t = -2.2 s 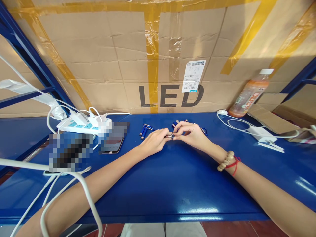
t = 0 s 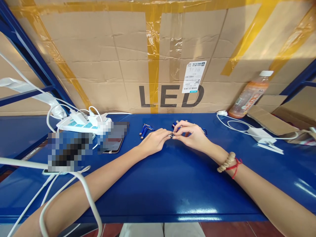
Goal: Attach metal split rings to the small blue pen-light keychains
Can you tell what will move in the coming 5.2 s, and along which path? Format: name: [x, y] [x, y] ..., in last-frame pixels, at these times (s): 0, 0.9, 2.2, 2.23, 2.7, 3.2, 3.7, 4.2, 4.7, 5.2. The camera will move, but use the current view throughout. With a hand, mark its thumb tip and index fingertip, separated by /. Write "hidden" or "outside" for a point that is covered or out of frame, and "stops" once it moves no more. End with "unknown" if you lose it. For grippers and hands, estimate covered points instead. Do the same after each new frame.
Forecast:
dark pen-light keychain with metal tip: [169, 135] [168, 134] [166, 130] [166, 130] [166, 130] [167, 131] [164, 131] [162, 129] [165, 134] [166, 134]
small metal split ring: hidden hidden hidden hidden hidden [192, 135] [171, 134] [168, 132] [168, 136] [169, 134]
left hand: [170, 136]/[174, 136] [170, 135]/[175, 129] [168, 132]/[169, 129] [168, 132]/[169, 129] [169, 133]/[170, 129] [170, 134]/[170, 131] [167, 132]/[166, 132] [165, 129]/[163, 130] [167, 133]/[166, 134] [169, 134]/[166, 135]
right hand: [172, 136]/[175, 139] [170, 134]/[175, 138] [196, 121]/[191, 116] [197, 120]/[192, 116] [190, 127]/[193, 127] [194, 137]/[197, 136] [175, 135]/[173, 134] [171, 134]/[167, 130] [170, 138]/[166, 133] [171, 136]/[168, 137]

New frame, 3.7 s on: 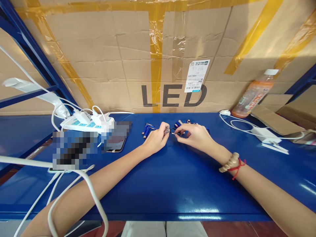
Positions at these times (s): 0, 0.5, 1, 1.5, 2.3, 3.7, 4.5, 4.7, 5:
small metal split ring: [173, 134] [170, 131] [171, 136] [172, 133] [174, 127] hidden hidden hidden hidden
left hand: [169, 131]/[168, 131] [168, 128]/[166, 129] [170, 132]/[169, 134] [172, 133]/[169, 134] [174, 134]/[173, 132] [161, 130]/[163, 128] [173, 131]/[169, 135] stops
right hand: [178, 135]/[176, 134] [174, 133]/[169, 129] [173, 138]/[169, 132] [174, 135]/[171, 136] [178, 129]/[170, 124] [181, 131]/[181, 131] [191, 125]/[190, 122] [189, 126]/[187, 122] [189, 127]/[187, 125]

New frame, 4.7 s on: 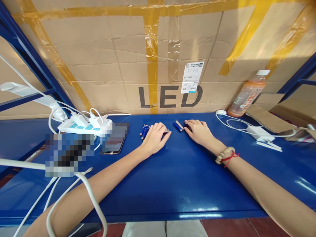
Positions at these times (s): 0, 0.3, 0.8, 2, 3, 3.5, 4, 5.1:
black pen-light keychain: hidden [137, 147] [137, 147] [137, 147] [137, 147] [137, 147] [160, 140] [164, 136]
left hand: [170, 132]/[166, 135] [170, 132]/[166, 135] [177, 143]/[169, 141] [150, 132]/[147, 138] [160, 134]/[162, 130] [166, 136]/[159, 139] [162, 140]/[157, 140] [168, 136]/[167, 136]
right hand: [186, 127]/[185, 123] [186, 127]/[184, 126] [187, 127]/[185, 126] [180, 132]/[179, 132] [165, 140]/[162, 139] [168, 138]/[163, 132] [173, 135]/[172, 135] [170, 131]/[168, 132]

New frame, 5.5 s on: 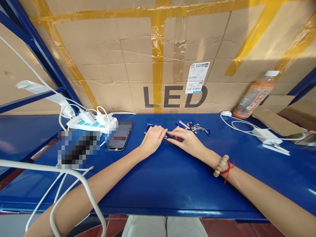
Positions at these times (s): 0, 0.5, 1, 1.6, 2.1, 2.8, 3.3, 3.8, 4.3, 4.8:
black pen-light keychain: [165, 136] [166, 134] [167, 133] [167, 132] [164, 134] [166, 135] [156, 125] [165, 128] [166, 130] [168, 133]
left hand: [165, 130]/[163, 137] [168, 132]/[169, 133] [168, 132]/[168, 136] [170, 134]/[169, 135] [172, 137]/[169, 136] [167, 130]/[168, 134] [159, 124]/[159, 125] [165, 128]/[166, 126] [169, 132]/[170, 132] [171, 134]/[170, 134]
right hand: [168, 140]/[165, 133] [173, 135]/[170, 130] [173, 136]/[171, 136] [174, 133]/[168, 130] [176, 130]/[172, 126] [171, 135]/[170, 133] [174, 136]/[170, 134] [169, 141]/[167, 139] [170, 140]/[169, 140] [173, 132]/[171, 133]

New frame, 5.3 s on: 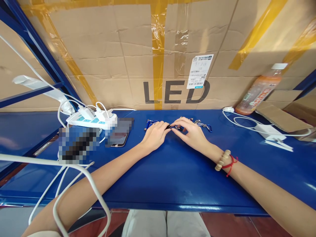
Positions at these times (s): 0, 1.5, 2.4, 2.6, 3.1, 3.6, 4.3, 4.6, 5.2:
black pen-light keychain: [168, 127] [164, 124] [170, 128] [169, 129] [152, 118] [155, 123] [165, 129] [166, 131] [164, 129]
left hand: [169, 128]/[168, 129] [168, 124]/[169, 129] [170, 130]/[174, 130] [170, 130]/[174, 130] [155, 118]/[158, 121] [158, 121]/[160, 126] [170, 128]/[171, 128] [172, 131]/[171, 132] [170, 127]/[169, 128]
right hand: [174, 129]/[171, 127] [172, 134]/[170, 135] [173, 128]/[173, 128] [173, 129]/[173, 129] [176, 126]/[172, 124] [176, 127]/[172, 126] [173, 134]/[171, 134] [177, 126]/[175, 126] [177, 125]/[174, 122]

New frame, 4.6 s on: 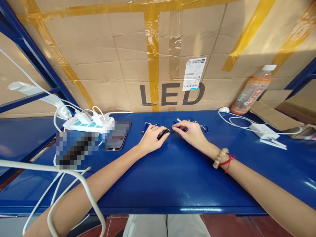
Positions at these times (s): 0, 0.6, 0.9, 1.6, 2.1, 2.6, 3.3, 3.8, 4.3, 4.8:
black pen-light keychain: [163, 134] [161, 131] [162, 132] [167, 130] [168, 133] [167, 135] [167, 131] [162, 127] [163, 130] [162, 131]
left hand: [169, 133]/[168, 134] [167, 129]/[166, 130] [167, 130]/[167, 130] [167, 131]/[172, 130] [168, 134]/[172, 135] [168, 136]/[169, 136] [168, 133]/[174, 131] [165, 127]/[167, 127] [167, 131]/[165, 131] [166, 131]/[164, 133]
right hand: [174, 128]/[172, 128] [174, 127]/[171, 124] [175, 130]/[173, 129] [171, 129]/[170, 127] [172, 135]/[174, 137] [168, 136]/[174, 138] [170, 130]/[171, 133] [177, 131]/[176, 130] [171, 135]/[170, 135] [169, 137]/[165, 134]

